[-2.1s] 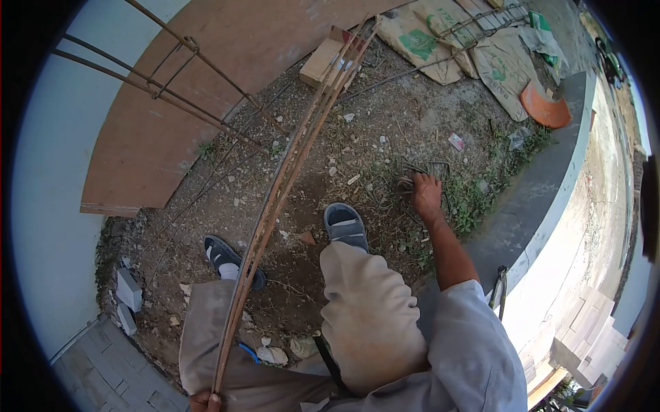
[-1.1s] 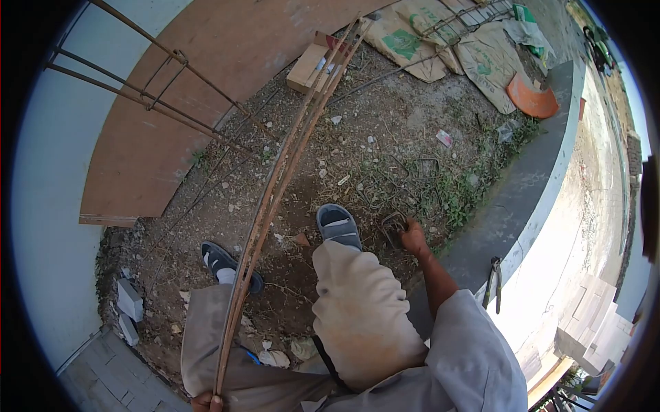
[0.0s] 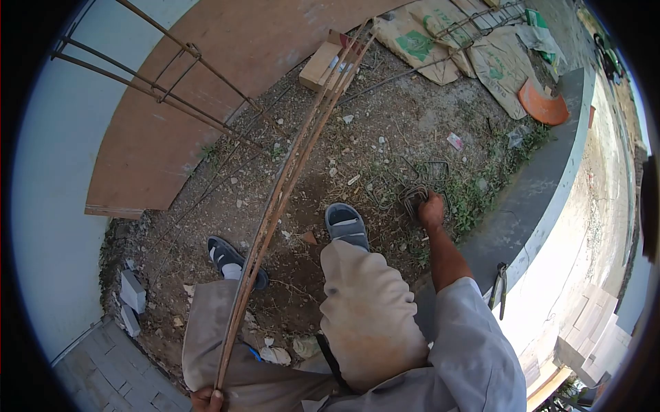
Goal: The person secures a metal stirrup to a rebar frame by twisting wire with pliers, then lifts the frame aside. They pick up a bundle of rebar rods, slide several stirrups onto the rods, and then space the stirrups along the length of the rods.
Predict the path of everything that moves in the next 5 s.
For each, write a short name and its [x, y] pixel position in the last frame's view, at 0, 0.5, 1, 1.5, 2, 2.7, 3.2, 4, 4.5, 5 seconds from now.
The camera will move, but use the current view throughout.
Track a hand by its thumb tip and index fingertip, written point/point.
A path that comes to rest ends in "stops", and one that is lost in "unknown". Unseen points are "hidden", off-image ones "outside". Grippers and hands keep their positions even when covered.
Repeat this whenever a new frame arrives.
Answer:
bundle of long rusty rebar rods: [258, 247] [283, 267] [258, 319] [254, 326] [260, 293] [308, 327] [325, 342] [321, 343] stops
bunch of rectangular metal stirrups: [415, 201] [420, 200] [443, 225] [481, 270] [496, 310] [552, 345] outside outside outside outside
left hand: [217, 389]/[224, 399] [223, 390]/[226, 406] [230, 393]/[233, 396] [241, 399]/[240, 398] [237, 402]/[236, 402] outside outside outside/[264, 405] outside outside/[271, 405]
right hand: [425, 202]/[428, 193] [426, 199]/[429, 195] [415, 219]/[419, 214] [477, 269]/[486, 267] [497, 309]/[505, 300] [558, 345]/[567, 330] outside/[566, 405] outside outside outside

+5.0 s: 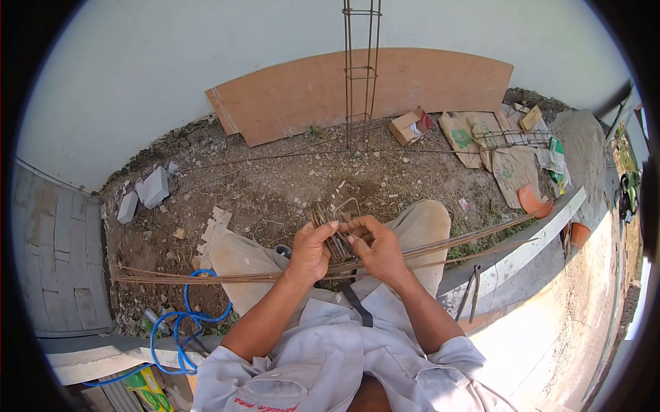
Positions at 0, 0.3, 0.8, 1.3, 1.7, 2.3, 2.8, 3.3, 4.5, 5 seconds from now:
bunch of rectangular metal stirrups: [332, 233] [335, 229] [330, 229] [334, 226] [338, 230] [336, 228] [332, 232] [322, 234] [315, 232] [301, 234]
rectangular metal stirrup: hidden hidden hidden hidden hidden hidden [397, 204] [555, 231] [485, 224] [445, 228]
left hand: [334, 223]/[339, 217] [338, 226]/[344, 216] [338, 231]/[338, 220] [346, 234]/[341, 225] [350, 231]/[347, 222] [343, 230]/[344, 220] [338, 225]/[337, 222] [324, 224]/[322, 218] [319, 223]/[318, 218] [309, 226]/[308, 221]
right hand: [352, 238]/[351, 228] [347, 241]/[349, 229] [350, 244]/[351, 236] [361, 238]/[360, 231] [365, 240]/[361, 227] [353, 247]/[354, 237] [400, 226]/[402, 217] [551, 240]/[558, 234] [489, 243]/[492, 232] [456, 250]/[458, 237]

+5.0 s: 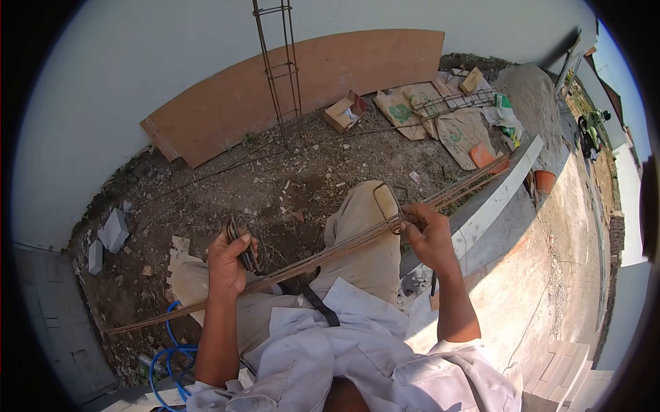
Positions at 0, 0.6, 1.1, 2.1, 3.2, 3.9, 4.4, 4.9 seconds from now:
bunch of rectangular metal stirrups: [241, 245] [229, 239] [233, 237] [256, 228] [246, 235] [249, 248] [249, 248] [242, 243]
rectangular metal stirrup: [387, 206] [299, 249] [299, 252] stops
rectangular metal stirrup: hidden hidden hidden [283, 234] [500, 173] [431, 197] [385, 212] [302, 255]
left hand: [246, 236]/[244, 231] [237, 230]/[232, 224] [239, 228]/[235, 222] [272, 222]/[267, 216] [249, 226]/[248, 223] [261, 242]/[258, 241] [263, 245]/[260, 244] [251, 238]/[251, 237]
right hand: [403, 226]/[403, 213] [310, 268]/[308, 253] [309, 271]/[306, 254] [297, 272]/[300, 254] [498, 184]/[500, 188] [436, 213]/[437, 219] [390, 235]/[396, 239] [313, 273]/[319, 273]

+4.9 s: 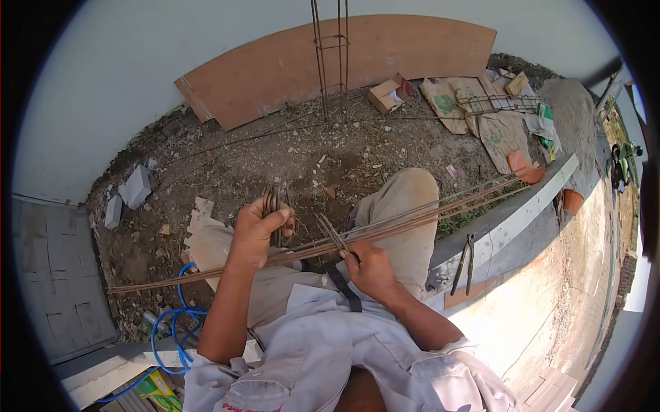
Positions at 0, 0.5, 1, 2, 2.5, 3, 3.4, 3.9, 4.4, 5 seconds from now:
bunch of rectangular metal stirrups: [275, 213] [272, 217] [290, 208] [296, 203] [297, 209] [306, 210] [320, 208] [328, 204] [280, 207] [278, 210]
rectangular metal stirrup: hidden hidden hidden [321, 209] [320, 199] [341, 205] [349, 207] [385, 209] [524, 194] [467, 188]
left hand: [286, 210]/[286, 209] [282, 213]/[283, 212] [298, 208]/[300, 203] [302, 203]/[305, 199] [300, 201]/[305, 198] [321, 216]/[320, 201] [324, 212]/[330, 198] [330, 207]/[333, 196] [287, 203]/[289, 187] [284, 207]/[288, 196]
right hand: [344, 254]/[351, 255] [340, 258]/[351, 255] [345, 258]/[353, 253] [343, 246]/[345, 242] [320, 252]/[326, 240] [354, 241]/[355, 231] [364, 242]/[370, 230] [416, 219]/[411, 225] [534, 192]/[531, 194] [476, 198]/[476, 202]

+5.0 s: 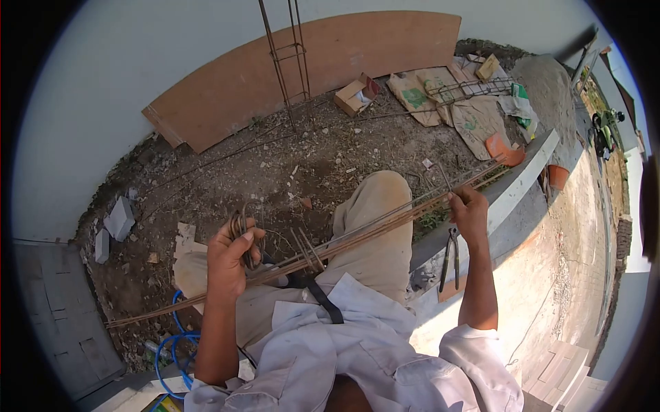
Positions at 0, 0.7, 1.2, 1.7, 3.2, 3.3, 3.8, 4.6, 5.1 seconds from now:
bunch of rectangular metal stirrups: [243, 237] [242, 236] [252, 237] [255, 233] [240, 237] [241, 236] [228, 232] [219, 215] [222, 233]
rectangular metal stirrup: [438, 185] [356, 227] [328, 235] [330, 236] [323, 231] [324, 231] [325, 233] [319, 230] [316, 232]
left hand: [249, 233]/[252, 222] [248, 233]/[250, 223] [260, 239]/[262, 229] [266, 238]/[265, 233] [250, 250]/[237, 243] [252, 249]/[239, 242] [237, 238]/[228, 236] [210, 214]/[212, 207] [233, 242]/[228, 234]
right hand: [450, 195]/[450, 199] [363, 243]/[365, 244] [329, 253]/[334, 251] [329, 253]/[335, 249] [329, 253]/[337, 253] [328, 254]/[336, 253] [330, 256]/[339, 244] [304, 256]/[306, 245] [298, 234]/[297, 216]

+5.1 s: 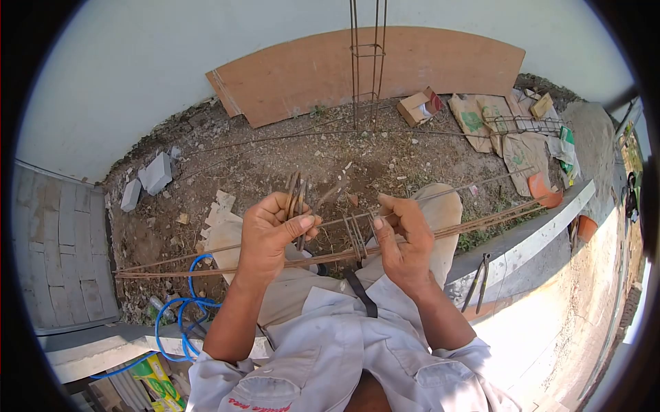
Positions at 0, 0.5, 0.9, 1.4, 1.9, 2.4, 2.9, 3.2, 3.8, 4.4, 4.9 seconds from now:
bunch of rectangular metal stirrups: [299, 204] [314, 200] [343, 199] [312, 175] [287, 194] [286, 223] [297, 217] [315, 216] [396, 213] [346, 197] [295, 213]
rectangular metal stirrup: hidden hidden [360, 212] [389, 231] [494, 184] [540, 201] [558, 212] [551, 199] [428, 221] [533, 199] [544, 191]
left hand: [310, 216]/[304, 207] [324, 216]/[318, 207] [351, 221]/[343, 212] [305, 177]/[307, 176] [293, 190]/[291, 191] [299, 215]/[294, 219] [307, 212]/[301, 214] [326, 208]/[319, 210] [399, 209]/[392, 212] [355, 205]/[346, 204] [301, 220]/[292, 213]
right hand: [375, 221]/[379, 204] [404, 215]/[405, 198] [374, 227]/[374, 205] [412, 223]/[417, 218] [512, 207]/[499, 210] [546, 221]/[537, 215] [552, 221]/[547, 219] [540, 218]/[542, 218] [437, 253]/[459, 231] [541, 219]/[533, 217] [546, 199]/[545, 202]

